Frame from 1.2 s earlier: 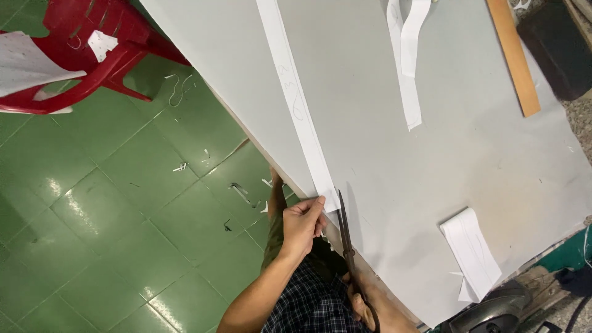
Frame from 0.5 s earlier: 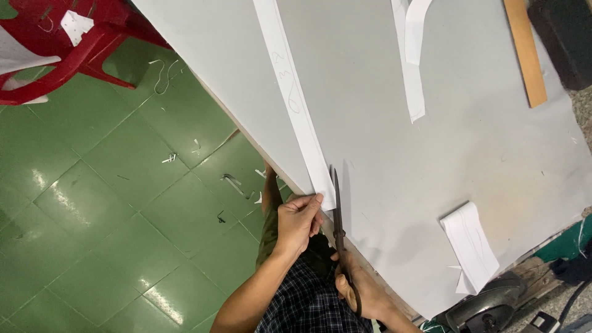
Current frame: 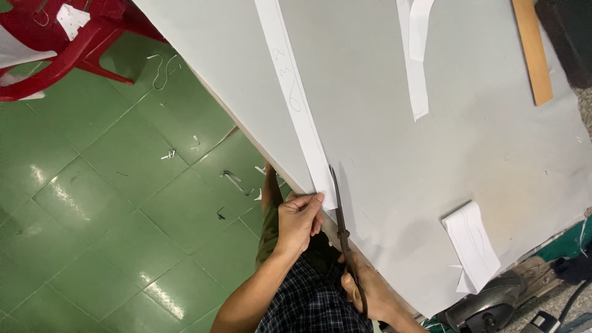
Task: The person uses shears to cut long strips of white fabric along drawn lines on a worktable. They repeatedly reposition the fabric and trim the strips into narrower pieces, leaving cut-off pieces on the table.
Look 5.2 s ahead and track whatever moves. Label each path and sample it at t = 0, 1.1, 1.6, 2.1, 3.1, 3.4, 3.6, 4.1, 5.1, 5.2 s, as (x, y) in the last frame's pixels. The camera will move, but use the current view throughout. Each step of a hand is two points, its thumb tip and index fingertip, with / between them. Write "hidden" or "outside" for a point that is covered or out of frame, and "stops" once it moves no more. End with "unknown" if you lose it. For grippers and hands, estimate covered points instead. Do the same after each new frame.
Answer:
large dark metal shears: (344, 237) (353, 238) (344, 214) (344, 216) (334, 191) (330, 188) (332, 187) (325, 169) (314, 139) (315, 140)
long white fabric strip with pencil markings: (291, 87) (293, 90) (292, 86) (286, 77) (287, 74) (287, 72) (287, 75) stops
left hand: (321, 195)/(325, 204) (321, 196)/(327, 206) (322, 197)/(328, 207) (305, 141)/(295, 108) (305, 140)/(295, 108) (304, 139)/(295, 107) (303, 139)/(295, 106) (283, 77)/(271, 40) stops
right hand: (343, 275)/(336, 265) (351, 273)/(350, 262) (348, 252)/(342, 245) (343, 252)/(341, 243) (328, 225)/(332, 224) (325, 220)/(328, 225) (329, 219)/(329, 221) (319, 200)/(322, 203) (307, 167)/(311, 173) (305, 168)/(310, 172)

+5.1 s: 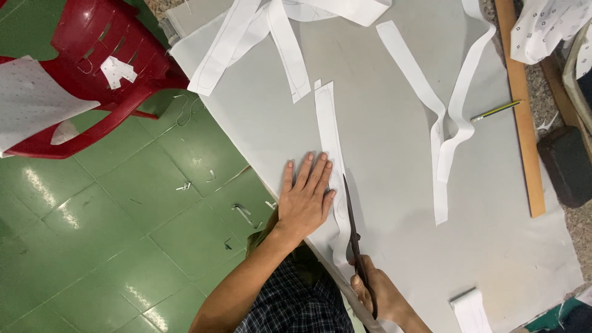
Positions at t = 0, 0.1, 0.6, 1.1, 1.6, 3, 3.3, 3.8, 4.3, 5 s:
large dark metal shears: (355, 240) (354, 239) (354, 239) (349, 223) (345, 218) (341, 194) (340, 193) (341, 193) (344, 196) (342, 167)
long white fabric strip with pencil markings: (339, 197) (340, 197) (340, 198) (338, 203) (337, 198) (327, 191) stops
left hand: (335, 191)/(331, 160) (335, 192)/(331, 160) (335, 190)/(331, 160) (328, 143)/(324, 108) (329, 142)/(327, 105) (326, 122)/(331, 92) stops
right hand: (353, 274)/(349, 266) (351, 273)/(347, 263) (352, 272)/(348, 275) (345, 257)/(340, 252) (337, 248)/(336, 251) (334, 224)/(329, 221) (331, 222)/(327, 222) (332, 221)/(330, 224) (340, 226)/(335, 224) (333, 196)/(336, 207)

